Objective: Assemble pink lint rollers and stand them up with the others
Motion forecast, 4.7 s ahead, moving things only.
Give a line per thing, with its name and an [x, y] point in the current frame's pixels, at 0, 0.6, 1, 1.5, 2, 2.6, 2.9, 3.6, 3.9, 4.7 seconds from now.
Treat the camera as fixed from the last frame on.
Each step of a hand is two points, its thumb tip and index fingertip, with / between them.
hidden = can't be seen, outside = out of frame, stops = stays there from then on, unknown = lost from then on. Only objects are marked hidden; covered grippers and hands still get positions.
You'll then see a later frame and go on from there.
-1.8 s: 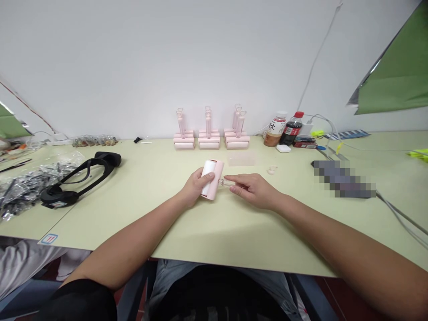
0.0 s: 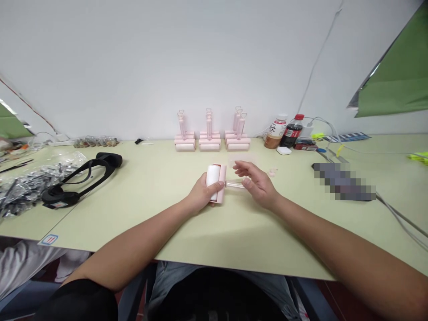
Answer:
pink lint roller: [217, 183] [208, 173] [208, 174] [210, 176] [211, 178] [209, 174] [214, 169] [275, 151] [229, 149] [222, 166]
pink heart-shaped handle cap: [273, 172] [258, 172] [249, 173] [252, 179] [253, 178] [248, 178] [256, 196] [263, 170] [263, 177] hidden
translucent roller cover: [239, 160] [239, 160] [239, 160] [239, 160] [239, 160] [239, 160] [239, 160] [239, 160] [239, 160] [220, 238]
left hand: [226, 181]/[219, 178] [213, 171]/[209, 171] [214, 171]/[210, 172] [217, 173]/[212, 174] [217, 175]/[212, 177] [213, 172]/[209, 173] [207, 165]/[205, 161] [190, 160]/[190, 160] [196, 164]/[189, 159] [226, 213]/[225, 189]
right hand: [243, 178]/[235, 163] [263, 172]/[261, 173] [246, 167]/[243, 170] [247, 169]/[235, 167] [245, 169]/[241, 165] [242, 171]/[236, 170] [242, 191]/[243, 191] [262, 163]/[264, 164] [251, 168]/[249, 169] [245, 166]/[244, 167]

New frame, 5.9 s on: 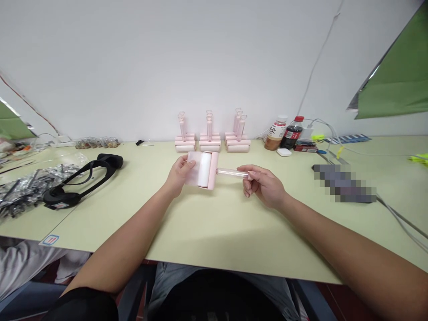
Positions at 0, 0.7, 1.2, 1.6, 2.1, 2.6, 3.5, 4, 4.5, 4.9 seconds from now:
pink lint roller: [211, 170] [207, 174] [206, 172] [207, 167] [215, 172] [193, 171] [188, 150] [184, 150] [180, 148] [179, 148]
left hand: [196, 161]/[195, 158] [203, 165]/[201, 163] [209, 172]/[200, 160] [211, 177]/[197, 154] [220, 187]/[214, 163] [192, 160]/[189, 159] [191, 146]/[188, 144] [185, 145]/[181, 144] [180, 142]/[172, 135] [209, 143]/[208, 139]
right hand: [248, 173]/[238, 171] [243, 176]/[233, 174] [242, 174]/[230, 174] [242, 173]/[231, 176] [239, 175]/[226, 178] [228, 200]/[217, 180] [220, 213]/[210, 201] stops

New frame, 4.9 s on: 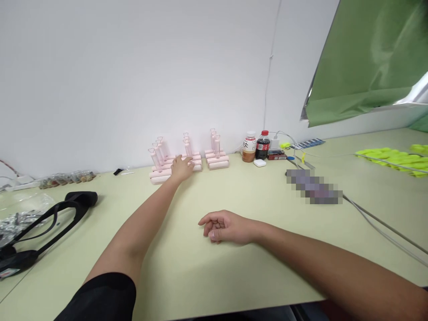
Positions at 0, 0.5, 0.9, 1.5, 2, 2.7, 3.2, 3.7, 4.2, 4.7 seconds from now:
pink lint roller: [193, 163] [193, 161] [208, 196] [176, 179] [203, 196] [213, 223] [210, 216] [212, 217] stops
translucent roller cover: hidden hidden [215, 201] [220, 200] [183, 196] stops
white adhesive roll: hidden hidden hidden [180, 171] [208, 188] [211, 208] [210, 200] [212, 200] [204, 198] [204, 204]
clear tube handle: [187, 149] [184, 149] [185, 190] hidden hidden [211, 252] [210, 242] [218, 242] [224, 242] [223, 243]
pink heart-shaped handle cap: hidden [176, 140] [169, 184] hidden hidden [210, 288] [211, 277] [223, 277] [232, 276] [232, 276]
left hand: [191, 163]/[190, 159] [195, 165]/[195, 157] [197, 204]/[203, 188] [180, 186]/[176, 187] [200, 200]/[199, 205] [203, 212]/[195, 205] [203, 203]/[192, 199] [204, 199]/[198, 195] [194, 192]/[188, 193] [196, 198]/[187, 197]
right hand: [208, 239]/[200, 228] [208, 211]/[205, 204] [212, 208]/[209, 193] [225, 199]/[222, 188] [224, 190]/[217, 185] [214, 213]/[209, 207] [211, 202]/[207, 200] [213, 208]/[212, 193] [215, 202]/[213, 201] [219, 208]/[214, 208]

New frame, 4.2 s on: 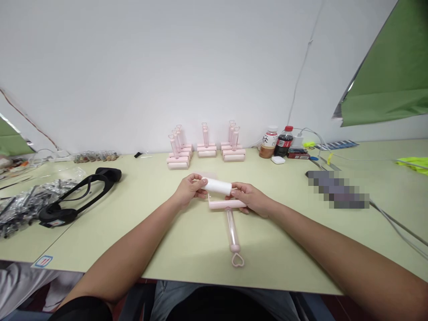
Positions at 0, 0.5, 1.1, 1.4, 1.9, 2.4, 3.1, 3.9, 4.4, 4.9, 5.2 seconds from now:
pink lint roller: [227, 204] [226, 206] [228, 206] [228, 206] [234, 219] stops
white adhesive roll: [217, 186] [216, 192] [211, 184] [176, 171] [181, 169] [185, 168] [185, 169] [185, 169] [185, 169] [188, 173] [188, 167]
round pink end cap: hidden hidden [179, 225] [179, 225] [179, 225] [179, 225] [179, 225] [197, 191] stops
clear tube handle: [232, 228] [231, 230] [233, 229] [234, 228] [255, 239] [252, 239] [250, 242] [257, 241] stops
pink heart-shaped handle cap: [237, 259] [237, 260] [239, 258] [240, 257] [283, 270] [279, 272] [277, 274] [288, 271] [285, 273] stops
left hand: [208, 179]/[201, 181] [209, 185]/[200, 184] [202, 180]/[196, 180] [178, 163]/[168, 159] [184, 171]/[179, 160] [185, 176]/[187, 160] [210, 179]/[214, 170] [196, 194]/[201, 191] [210, 173]/[211, 171] [195, 163]/[190, 155] [188, 168]/[189, 161]
right hand: [227, 191]/[225, 190] [230, 198]/[225, 197] [229, 197]/[225, 192] [231, 198]/[226, 193] [238, 209]/[224, 199] stops

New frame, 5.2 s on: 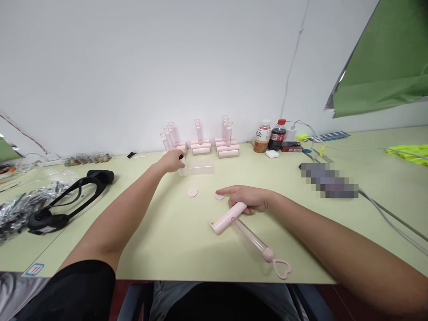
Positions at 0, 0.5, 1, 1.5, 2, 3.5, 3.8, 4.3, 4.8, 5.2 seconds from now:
pink lint roller: [229, 218] [230, 216] [230, 217] [230, 216] [228, 208] [218, 201] [191, 171] [209, 177] stops
round pink end cap: [192, 192] [199, 190] [206, 189] hidden hidden [195, 183] stops
round pink end cap: [219, 196] [219, 196] [219, 196] [221, 195] [223, 192] hidden [205, 181] stops
clear tube handle: [251, 236] [252, 234] [251, 235] [252, 234] [247, 229] [228, 200] [225, 192] [198, 199] [196, 196] [196, 194]
pink heart-shaped handle cap: [280, 266] [281, 263] [282, 266] [283, 265] [272, 261] hidden hidden hidden hidden hidden
left hand: [183, 166]/[184, 159] [196, 194]/[197, 185] [208, 192]/[206, 192] [217, 196]/[219, 196] [225, 192]/[223, 199] [221, 199]/[221, 196] [195, 168]/[194, 169] [200, 178]/[199, 178] [207, 176]/[202, 180] [202, 177]/[201, 178]
right hand: [233, 207]/[217, 196] [233, 205]/[218, 193] [233, 207]/[219, 195] [234, 205]/[218, 192] [228, 192]/[218, 184] [232, 215]/[237, 212] [232, 198]/[234, 201] [206, 202]/[198, 187] [200, 201]/[197, 188] [200, 198]/[196, 187]

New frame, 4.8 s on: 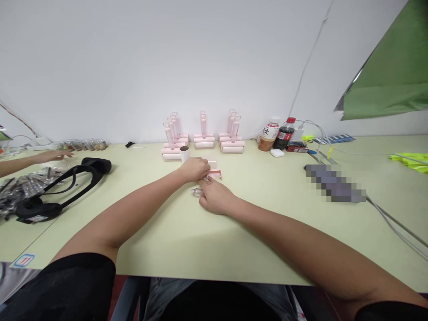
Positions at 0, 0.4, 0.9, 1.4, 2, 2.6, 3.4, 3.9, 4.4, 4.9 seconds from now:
clear tube handle: [198, 192] [198, 189] [197, 188] [201, 189] [199, 180] [180, 163] [182, 159] stops
left hand: [209, 171]/[203, 175] [204, 172]/[202, 173] [198, 174]/[201, 171] [208, 189]/[205, 191] [191, 164]/[191, 178] [187, 164]/[181, 165] [197, 172]/[192, 169] [223, 206]/[224, 206] [194, 174]/[191, 177] [186, 168]/[182, 171]
right hand: [201, 196]/[198, 183] [201, 194]/[197, 182] [201, 192]/[198, 182] [206, 198]/[205, 198] [220, 204]/[231, 207] [218, 203]/[225, 200] [216, 185]/[222, 198] [214, 191]/[221, 207] [213, 192]/[212, 203] [210, 203]/[212, 208]

